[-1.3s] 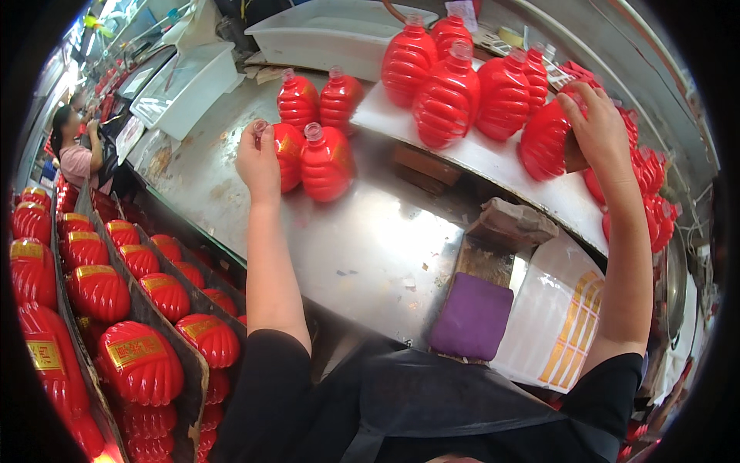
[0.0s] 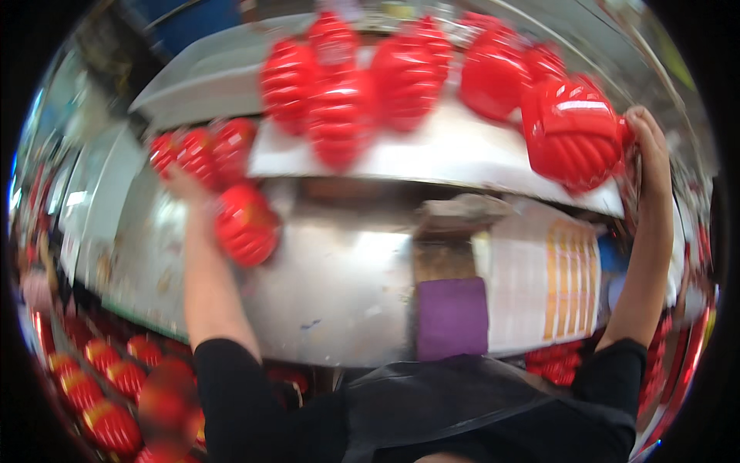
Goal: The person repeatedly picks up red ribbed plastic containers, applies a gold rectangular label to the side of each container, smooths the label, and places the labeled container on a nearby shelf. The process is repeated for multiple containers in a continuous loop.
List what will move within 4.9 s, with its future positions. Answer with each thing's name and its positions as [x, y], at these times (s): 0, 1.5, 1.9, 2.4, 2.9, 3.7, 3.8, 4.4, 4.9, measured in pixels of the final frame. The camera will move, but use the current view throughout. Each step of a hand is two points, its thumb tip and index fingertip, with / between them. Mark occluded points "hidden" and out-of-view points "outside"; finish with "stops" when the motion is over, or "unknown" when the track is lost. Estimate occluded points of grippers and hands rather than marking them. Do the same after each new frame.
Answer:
red ribbed plastic container: [572, 133] [641, 190] [665, 190] [549, 294] [453, 274] [462, 275] [462, 274] [470, 279] [471, 282]
gold rectangular label: hidden [550, 318] [550, 318] [550, 318] [551, 321] [542, 312] [545, 290] [475, 273] [476, 284]
brown flat scraper: [631, 174] [643, 215] [667, 224] [599, 314] [552, 347] [559, 343] [564, 330] [537, 327] [510, 324]
left hand: [170, 161]/[167, 164] [270, 255]/[255, 233] [417, 298]/[430, 277] [506, 332]/[544, 306] [448, 270]/[425, 219] [465, 285]/[429, 225] [464, 286]/[429, 226] [474, 260]/[441, 213] [471, 295]/[471, 241]
right hand: [630, 113]/[624, 121] [652, 200]/[649, 206] [686, 202]/[684, 203] [584, 258]/[585, 258] [559, 310]/[559, 309] [546, 303]/[539, 312] [550, 282]/[540, 288] [484, 320]/[481, 303] [491, 283]/[491, 248]

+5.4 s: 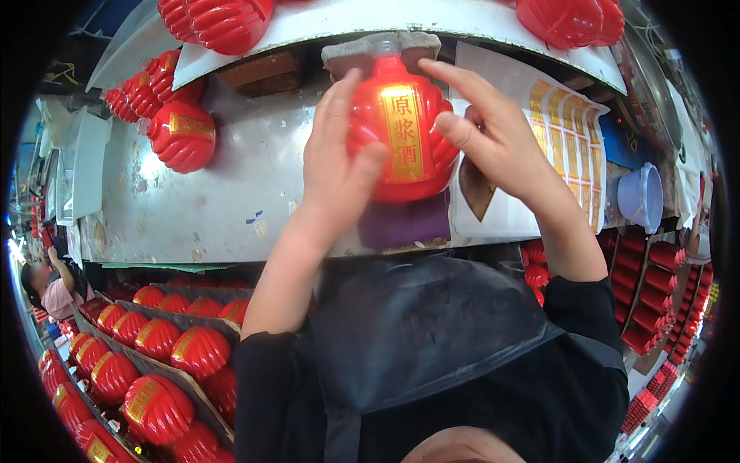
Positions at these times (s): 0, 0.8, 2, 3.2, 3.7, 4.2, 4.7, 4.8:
gold rectangular label: [402, 133] [398, 128] [398, 130] [401, 134] [402, 133] [403, 132] [397, 119] [399, 129]
brown flat scraper: [476, 185] [469, 209] [466, 207] [456, 193] [462, 193] [475, 162] [388, 147] [384, 206]
left hand: [393, 146]/[357, 75] [391, 157]/[356, 83] [371, 152]/[354, 93] [397, 140]/[386, 78] [401, 141]/[387, 76] [398, 143]/[384, 78] [369, 130]/[353, 77] [366, 131]/[352, 81]
right hand: [437, 125]/[426, 70] [423, 163]/[433, 79] [427, 145]/[432, 80] [416, 133]/[407, 83] [415, 136]/[408, 76] [440, 87]/[424, 59] [420, 167]/[404, 156] [417, 221]/[403, 216]

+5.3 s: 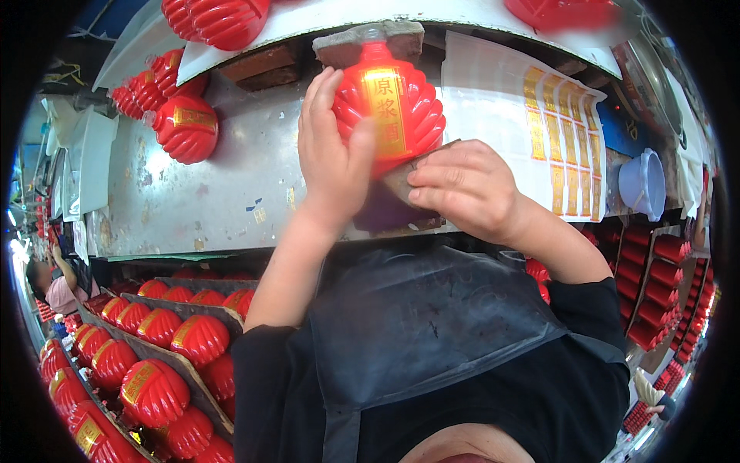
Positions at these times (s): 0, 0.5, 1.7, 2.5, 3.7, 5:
red ribbed plastic container: [386, 113] [381, 117] [388, 125] [382, 130] [156, 190] [170, 134]
red ribbed plastic container: [547, 12] [547, 12] [547, 12] [547, 12] outside [668, 83]
gold rectangular label: [386, 111] [387, 125] [396, 133] [385, 142] [160, 178] hidden
brown flat scraper: [405, 183] [377, 100] [391, 61] [433, 76] [576, 56] [680, 119]
left hand: [366, 124]/[336, 76] [329, 140]/[327, 94] [388, 119]/[354, 49] [368, 58]/[379, 46] [118, 175]/[111, 173] [199, 102]/[203, 86]
right hand: [431, 193]/[421, 188] [398, 113]/[380, 89] [391, 50]/[371, 26] [431, 90]/[418, 72] outside/[557, 12] unknown

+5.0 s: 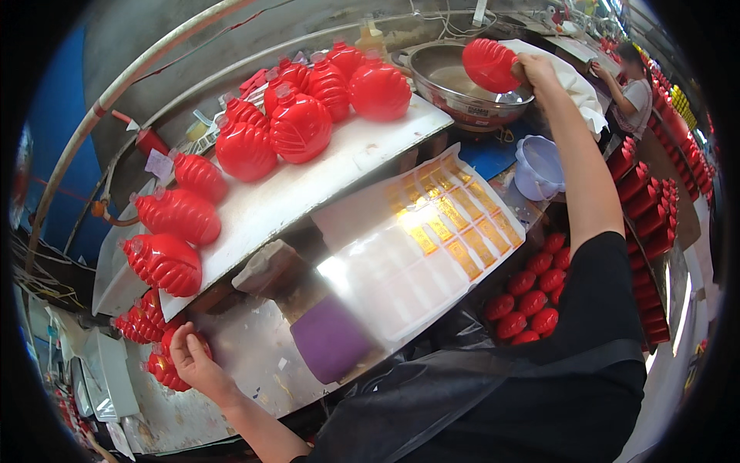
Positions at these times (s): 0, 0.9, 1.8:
red ribbed plastic container: [491, 65] [474, 76] [320, 323]
brown flat scraper: [521, 79] [495, 87] [379, 293]
left hand: [185, 337]/[183, 326] [226, 340]/[224, 331] [343, 333]/[310, 301]
right hand: [514, 55]/[511, 63] [494, 70]/[493, 75] [309, 263]/[317, 257]

